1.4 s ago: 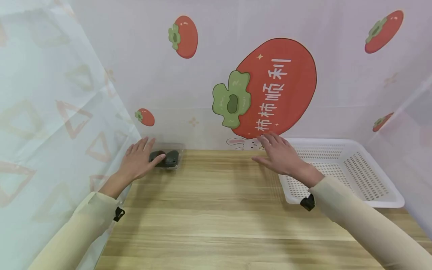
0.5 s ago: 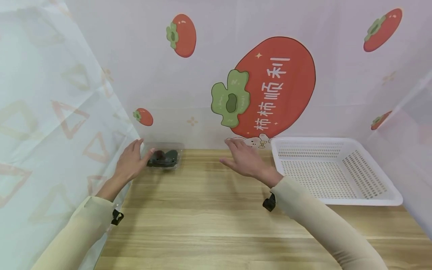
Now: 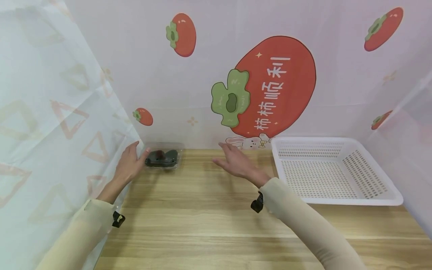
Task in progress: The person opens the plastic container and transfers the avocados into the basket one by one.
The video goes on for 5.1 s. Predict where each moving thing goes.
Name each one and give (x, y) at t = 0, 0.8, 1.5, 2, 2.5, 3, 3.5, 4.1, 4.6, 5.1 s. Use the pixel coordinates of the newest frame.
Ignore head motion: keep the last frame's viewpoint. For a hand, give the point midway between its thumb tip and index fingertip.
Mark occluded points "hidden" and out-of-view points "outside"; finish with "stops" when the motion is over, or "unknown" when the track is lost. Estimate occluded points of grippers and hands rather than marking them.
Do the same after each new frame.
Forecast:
left hand: (141, 146) (136, 145) (133, 146) (134, 147) (137, 148) (141, 148) (145, 153) stops
right hand: (216, 151) (203, 154) (187, 155) (182, 156) (180, 155) (179, 154) (178, 155) (177, 155) (177, 157) (181, 155)

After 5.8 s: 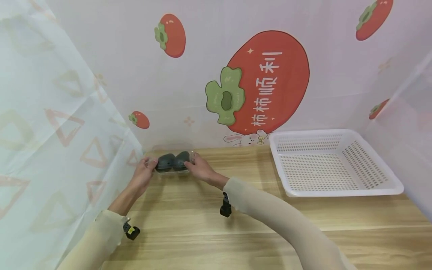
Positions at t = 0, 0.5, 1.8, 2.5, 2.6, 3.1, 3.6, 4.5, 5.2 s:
clear plastic clamshell container: (173, 160) (180, 160) (199, 165) (203, 169) stops
left hand: (150, 158) (158, 159) (179, 166) (185, 169) unknown
right hand: (187, 158) (195, 160) (215, 165) (222, 167) (223, 168) (225, 169) (225, 170) (223, 170) (219, 167)

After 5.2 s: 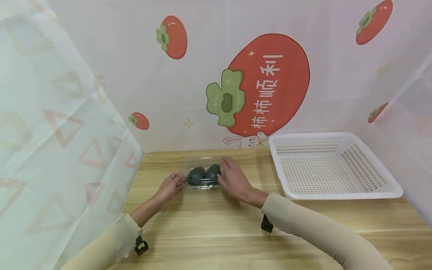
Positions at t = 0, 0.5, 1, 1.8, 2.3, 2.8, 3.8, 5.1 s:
left hand: (182, 176) (181, 183) (182, 186) stops
right hand: (218, 168) (207, 174) (198, 179) (187, 184) (184, 186) (184, 187) (183, 186) (184, 182)

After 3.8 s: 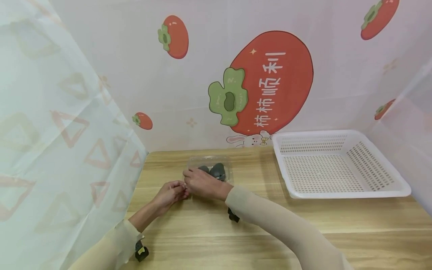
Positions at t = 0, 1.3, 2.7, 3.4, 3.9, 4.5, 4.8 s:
left hand: (186, 188) (187, 187) (187, 186) (181, 168) (198, 170) (211, 172) (216, 175)
right hand: (186, 185) (187, 182) (198, 178) (215, 168) (228, 166) (236, 177) (235, 184)

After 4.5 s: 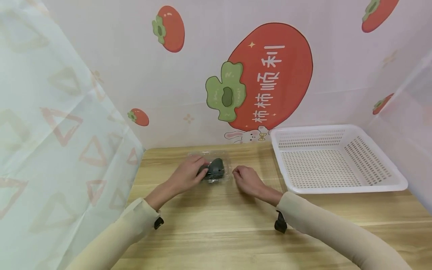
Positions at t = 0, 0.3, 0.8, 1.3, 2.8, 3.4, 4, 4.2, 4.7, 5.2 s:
left hand: (209, 168) (214, 172) (221, 176) (224, 176) (227, 181) (227, 178) (227, 178) (227, 178) (227, 178) (226, 172)
right hand: (234, 173) (233, 180) (231, 184) (230, 182) (228, 181) stops

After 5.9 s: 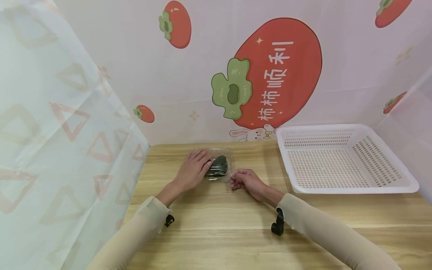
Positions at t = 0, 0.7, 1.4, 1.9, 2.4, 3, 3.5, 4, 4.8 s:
clear plastic clamshell container: (211, 165) (211, 165) (211, 164) (212, 164) (212, 164) (212, 166) (213, 166) (214, 167) (216, 173)
left hand: (212, 159) (203, 151) (195, 145) (192, 143) (190, 142) (194, 149) (197, 152) (197, 154) (200, 161)
right hand: (230, 178) (231, 179) (231, 179) (233, 182) (233, 185) (234, 187) (237, 189) (239, 185) (240, 189)

